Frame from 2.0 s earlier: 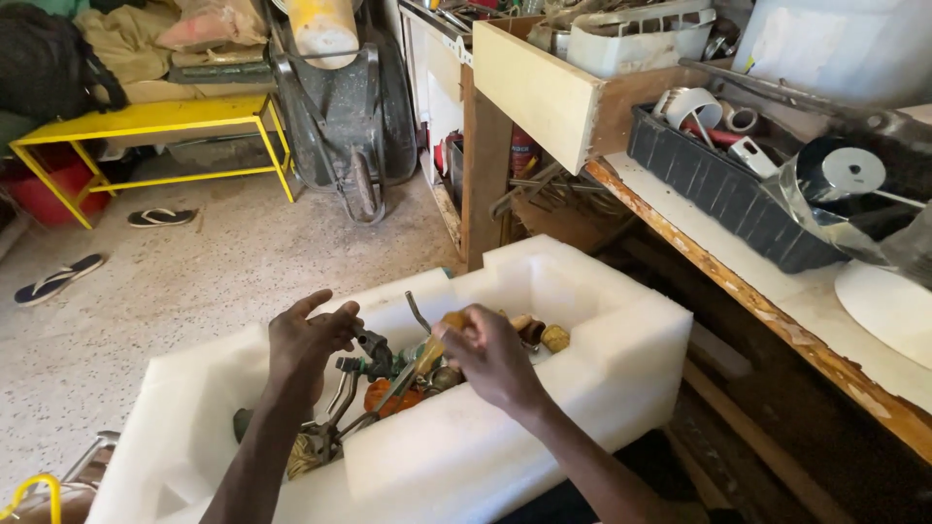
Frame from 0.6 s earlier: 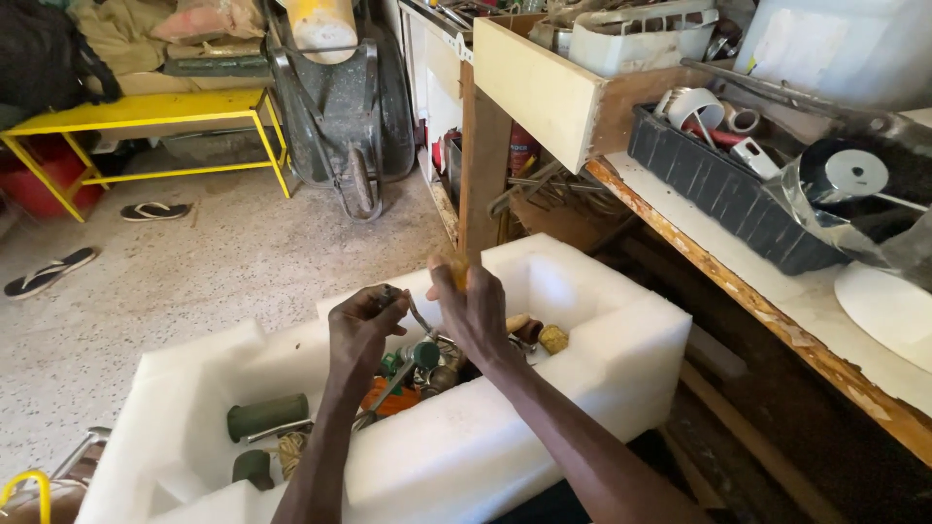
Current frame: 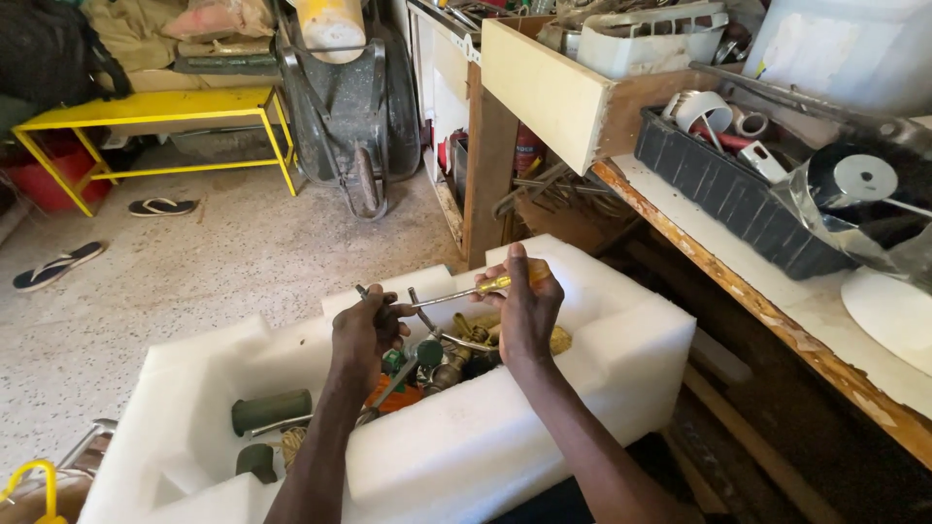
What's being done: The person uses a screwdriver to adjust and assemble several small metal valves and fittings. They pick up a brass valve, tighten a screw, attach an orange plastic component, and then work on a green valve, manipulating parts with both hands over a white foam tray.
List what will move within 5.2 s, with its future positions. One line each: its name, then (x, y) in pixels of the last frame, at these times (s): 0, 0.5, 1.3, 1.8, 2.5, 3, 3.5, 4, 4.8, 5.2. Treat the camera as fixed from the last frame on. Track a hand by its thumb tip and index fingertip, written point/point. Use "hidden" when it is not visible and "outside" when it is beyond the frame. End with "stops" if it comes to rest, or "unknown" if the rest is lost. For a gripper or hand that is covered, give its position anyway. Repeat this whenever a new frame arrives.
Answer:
yellow-handled screwdriver: (484, 288) (478, 289) (439, 295) (414, 322) (416, 330) (393, 344) (372, 353) (374, 352) (373, 352) (379, 341)
small dark valve fitting: (382, 311) (383, 319) (377, 315) (339, 312) (326, 321) (314, 324) (275, 329) (276, 327) stops
left hand: (376, 288)/(395, 299) (372, 293)/(389, 296) (369, 284)/(376, 304) (341, 296)/(340, 289) (310, 301)/(308, 286) (293, 295)/(292, 295) (257, 307)/(261, 315) (254, 305)/(270, 310) (261, 304)/(272, 309) (267, 297)/(278, 306)
right hand: (517, 245)/(502, 265) (517, 249)/(513, 256) (456, 281)/(452, 284) (424, 315)/(428, 325) (429, 331)/(430, 326) (408, 346)/(413, 339) (405, 368)/(400, 354) (388, 375)/(391, 340) (406, 368)/(405, 341) (409, 340)/(420, 344)

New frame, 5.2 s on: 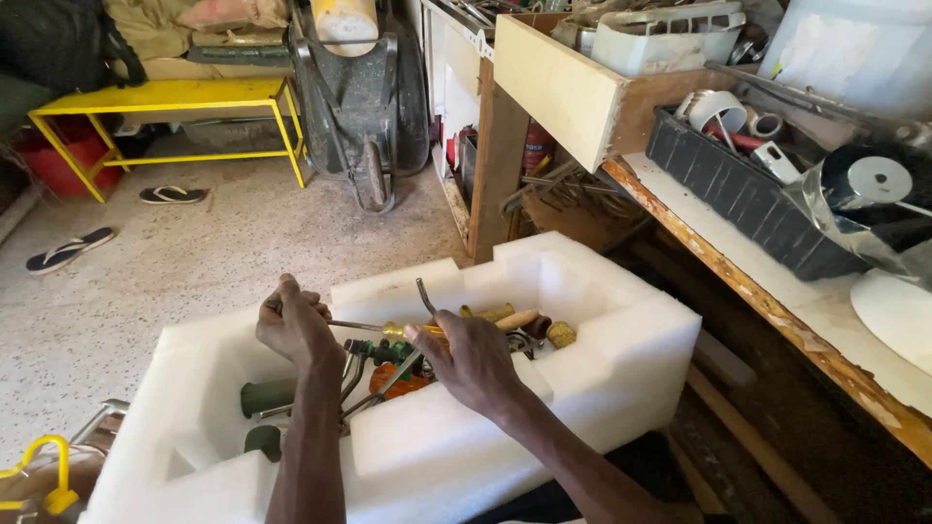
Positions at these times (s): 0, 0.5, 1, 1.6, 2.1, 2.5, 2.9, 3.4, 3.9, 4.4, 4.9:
yellow-handled screwdriver: (392, 330) (395, 321) (398, 320) (410, 320) (419, 313) (419, 309) (418, 308) (422, 304) (424, 301) (425, 305) (426, 309)
small dark valve fitting: (296, 309) (303, 295) (302, 295) (304, 303) (304, 304) (313, 300) (318, 298) (321, 294) (320, 301) stops
left hand: (283, 284)/(293, 293) (332, 284)/(282, 279) (312, 278)/(281, 277) (272, 278)/(299, 266) (276, 283)/(300, 268) (284, 278)/(308, 269) (289, 276)/(311, 268) (286, 266)/(313, 270) (299, 272)/(313, 264) (295, 259)/(318, 293) (282, 260)/(317, 287)
right hand: (422, 331)/(432, 335) (422, 341)/(423, 319) (422, 329)/(420, 327) (432, 326)/(428, 320) (441, 322)/(436, 318) (441, 318)/(435, 313) (441, 318)/(436, 312) (445, 315)/(442, 306) (454, 310)/(446, 302) stops

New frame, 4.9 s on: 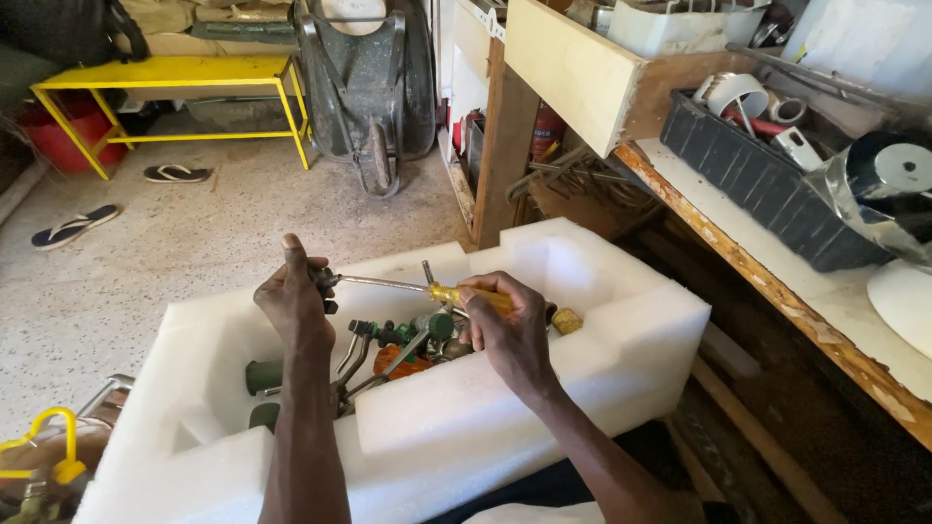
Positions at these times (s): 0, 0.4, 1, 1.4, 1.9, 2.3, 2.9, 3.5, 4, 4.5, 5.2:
yellow-handled screwdriver: (433, 291) (433, 293) (427, 300) (433, 295) (426, 293) (426, 296) (410, 302) (441, 309) (513, 298) (513, 313) (496, 317)
small dark valve fitting: (320, 284) (321, 284) (325, 290) (334, 295) (331, 295) (327, 293) (321, 291) (311, 298) hidden hidden (342, 307)
green and black sprinkler head: (387, 332) (387, 332) (387, 332) (387, 332) (387, 332) (387, 332) (387, 332) (387, 332) (387, 332) (393, 328) (348, 229)
left hand: (286, 238)/(323, 267) (283, 238)/(322, 264) (302, 239)/(322, 280) (320, 248)/(325, 292) (317, 259)/(323, 292) (305, 253)/(318, 279) (306, 276)/(292, 267) (270, 268)/(292, 276) (370, 319)/(367, 303) (373, 335)/(377, 324) (331, 241)/(366, 259)
right hand: (465, 298)/(456, 291) (464, 298)/(457, 292) (455, 305)/(450, 296) (471, 281)/(466, 288) (446, 299)/(450, 289) (449, 292)/(450, 295) (433, 309)/(432, 296) (457, 305)/(452, 296) (538, 295)/(539, 288) (537, 330)/(537, 314) (513, 338)/(512, 324)

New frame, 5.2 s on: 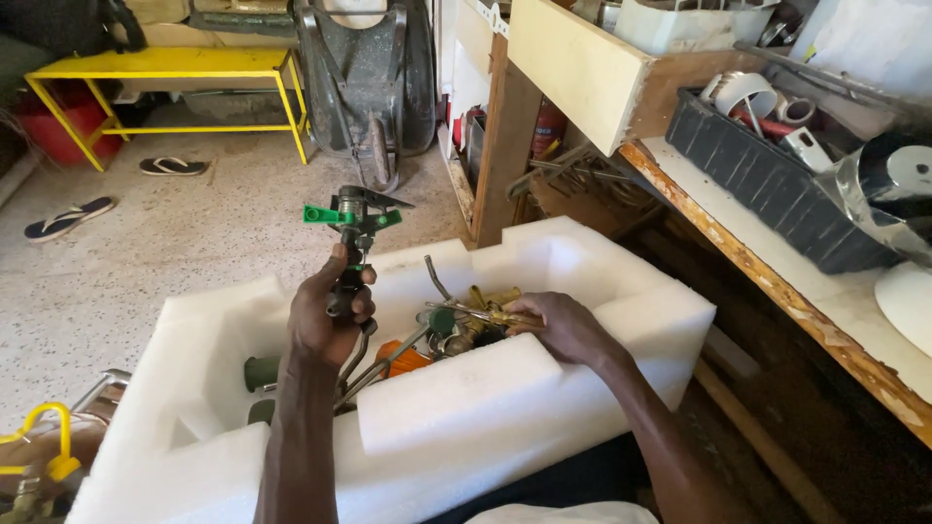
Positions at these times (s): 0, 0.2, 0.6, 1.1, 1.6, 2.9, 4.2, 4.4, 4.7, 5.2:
yellow-handled screwdriver: (497, 314) (495, 314) (502, 314) (512, 313) (521, 312) stops
small dark valve fitting: (341, 303) (349, 304) (380, 303) (386, 307) (385, 309) (376, 307) stops
green and black sprinkler head: (352, 223) (352, 216) (364, 220) (374, 224) (375, 227) (364, 224) stops
left hand: (331, 236)/(366, 254) (344, 242)/(370, 250) (372, 239)/(391, 248) (385, 260)/(397, 260) (379, 264)/(394, 253) (362, 254)/(376, 247) (365, 250)/(371, 240) stops
right hand: (513, 335)/(512, 322) (511, 323)/(508, 312) (410, 193)/(403, 200) (397, 234)/(394, 225) (397, 241)/(394, 230) (388, 262)/(390, 244) (396, 263)/(394, 248) (394, 262)/(392, 248) (387, 265)/(387, 245) (391, 259)/(396, 248)

